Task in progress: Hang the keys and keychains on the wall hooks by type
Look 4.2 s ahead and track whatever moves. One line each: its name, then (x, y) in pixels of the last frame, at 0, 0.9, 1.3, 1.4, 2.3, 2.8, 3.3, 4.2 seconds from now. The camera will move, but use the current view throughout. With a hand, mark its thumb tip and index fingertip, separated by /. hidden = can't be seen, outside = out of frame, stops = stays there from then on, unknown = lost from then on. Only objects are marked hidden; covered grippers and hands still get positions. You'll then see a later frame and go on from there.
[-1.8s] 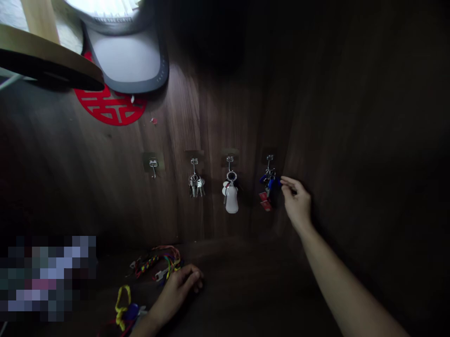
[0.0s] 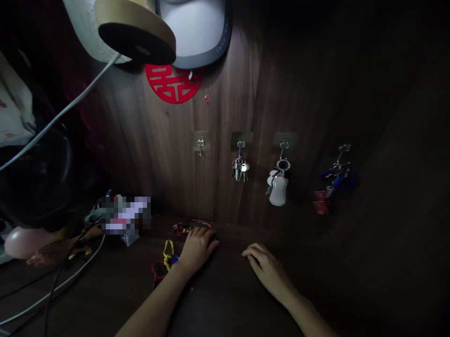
brown cord keychain: (202, 223) (231, 243) (238, 243) (241, 239) (225, 243) (240, 247) (203, 227) (182, 164)
left hand: (217, 242)/(217, 234) (241, 280)/(255, 274) (243, 277)/(252, 274) (240, 266)/(248, 266) (228, 231)/(227, 239) (242, 250)/(241, 254) (204, 212)/(205, 220) (188, 169)/(184, 163)
right hand: (250, 256)/(242, 259) (252, 260)/(233, 249) (255, 256)/(238, 248) (255, 251)/(240, 246) (246, 266)/(226, 256) (257, 252)/(248, 256) (248, 255)/(237, 253) (249, 257)/(238, 255)

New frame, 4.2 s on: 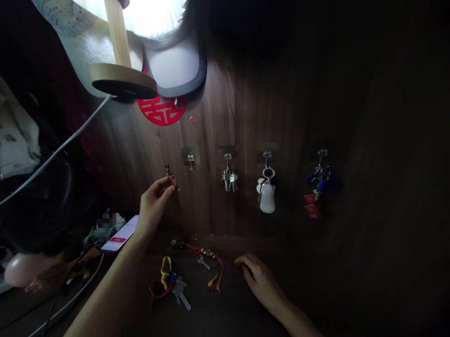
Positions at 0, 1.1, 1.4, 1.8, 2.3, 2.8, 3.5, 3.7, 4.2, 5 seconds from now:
brown cord keychain: (172, 181) (194, 175) (193, 183) stops
key ring with black strap: (176, 243) (176, 243) (176, 243) (176, 243) (176, 243) (183, 245) (213, 256) (227, 268) (232, 281) (218, 255)
left hand: (176, 185)/(174, 179) (196, 181)/(192, 180) (190, 196)/(187, 194) (178, 219)/(179, 220) (174, 244)/(178, 242) (179, 248)/(180, 251) (211, 248)/(207, 253) (225, 261)/(222, 265) (234, 273)/(235, 274) (215, 247)/(216, 246)
right hand: (245, 268)/(234, 267) (245, 269)/(234, 270) (245, 270)/(234, 271) (244, 269)/(234, 271) (243, 268)/(234, 272) (243, 269)/(234, 273) (238, 262)/(230, 264) (235, 260)/(228, 259) (233, 263)/(231, 263) (231, 265)/(228, 270)

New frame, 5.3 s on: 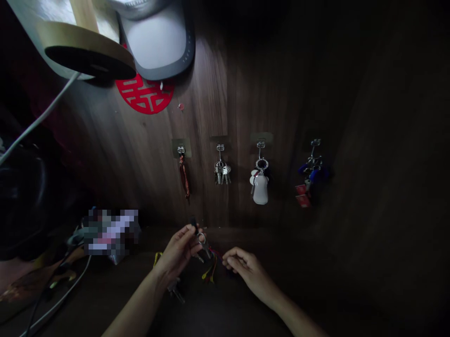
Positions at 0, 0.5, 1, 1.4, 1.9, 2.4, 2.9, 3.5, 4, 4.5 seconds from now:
key ring with black strap: (200, 238) (174, 188) (181, 179) (183, 180) (184, 179) (181, 180) (184, 177) (183, 183) stops
left hand: (197, 228)/(197, 228) (179, 182)/(177, 183) (185, 170)/(183, 173) (185, 169)/(183, 175) (186, 169)/(183, 176) (186, 171)/(179, 175) (189, 173)/(187, 180) (183, 209)/(181, 211) (167, 229)/(166, 230) (168, 236)/(170, 234)
right hand: (227, 256)/(224, 262) (225, 260)/(222, 266) (225, 262)/(222, 268) (224, 263)/(222, 269) (225, 264)/(222, 269) (226, 266)/(221, 271) stops

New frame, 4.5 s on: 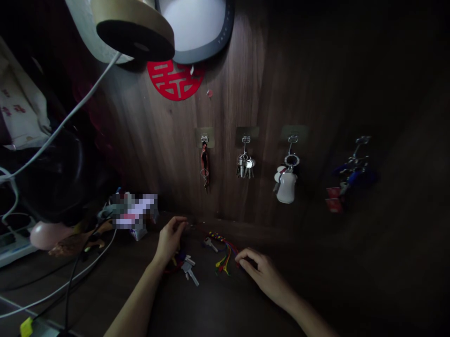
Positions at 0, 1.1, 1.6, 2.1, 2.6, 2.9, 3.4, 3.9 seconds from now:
multicolored braided tassel keychain: (217, 238) (224, 245) (230, 244) (235, 239) (241, 235) (242, 233) (245, 236) (246, 238)
left hand: (187, 223)/(187, 221) (219, 255)/(222, 259) (221, 248)/(227, 249) (223, 243)/(224, 247) (215, 238)/(223, 242) (212, 243)/(222, 235) (214, 247)/(216, 231) (214, 244)/(215, 227)
right hand: (240, 259)/(236, 265) (241, 256)/(235, 257) (241, 253)/(234, 255) (250, 246)/(241, 247) (253, 239)/(248, 240) (255, 239)/(248, 238) (252, 240)/(252, 241) (253, 240)/(253, 232)

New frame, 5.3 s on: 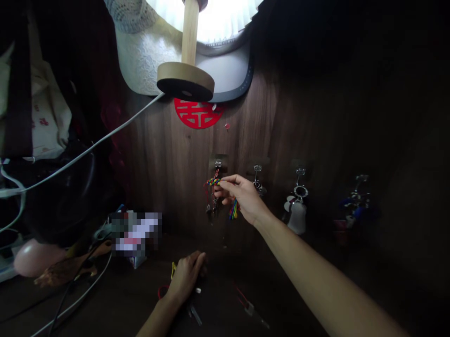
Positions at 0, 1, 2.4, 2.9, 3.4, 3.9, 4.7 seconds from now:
multicolored braided tassel keychain: (218, 183) (227, 191) (222, 199) stops
silver key on red string: (252, 311) (252, 311) (252, 311) (252, 311) (237, 291) (233, 286) (228, 274)
left hand: (205, 253)/(207, 268) (205, 255)/(207, 271) (210, 261)/(211, 274) (212, 264)/(211, 279) (219, 272)/(220, 283) (231, 285)/(234, 292) (215, 258)/(215, 263)
right hand: (220, 181)/(223, 182) (227, 192)/(234, 195) (249, 260)/(250, 255) (250, 285)/(248, 284) (241, 293)/(238, 298) (236, 278)/(236, 286) (236, 281)/(231, 278)

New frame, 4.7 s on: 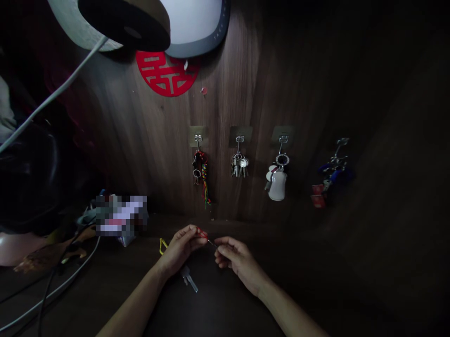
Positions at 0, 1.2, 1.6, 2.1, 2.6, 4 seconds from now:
silver key on red string: (210, 242) (192, 230) (189, 192) (197, 160) (198, 165) (199, 168)
yellow cord key with blue fob: (163, 247) (163, 247) (163, 247) (163, 247) (163, 247) (169, 257)
left hand: (198, 229)/(199, 234) (189, 221)/(194, 220) (189, 186)/(191, 180) (197, 151)/(198, 147) (200, 156)/(198, 157) (169, 257)/(177, 250)

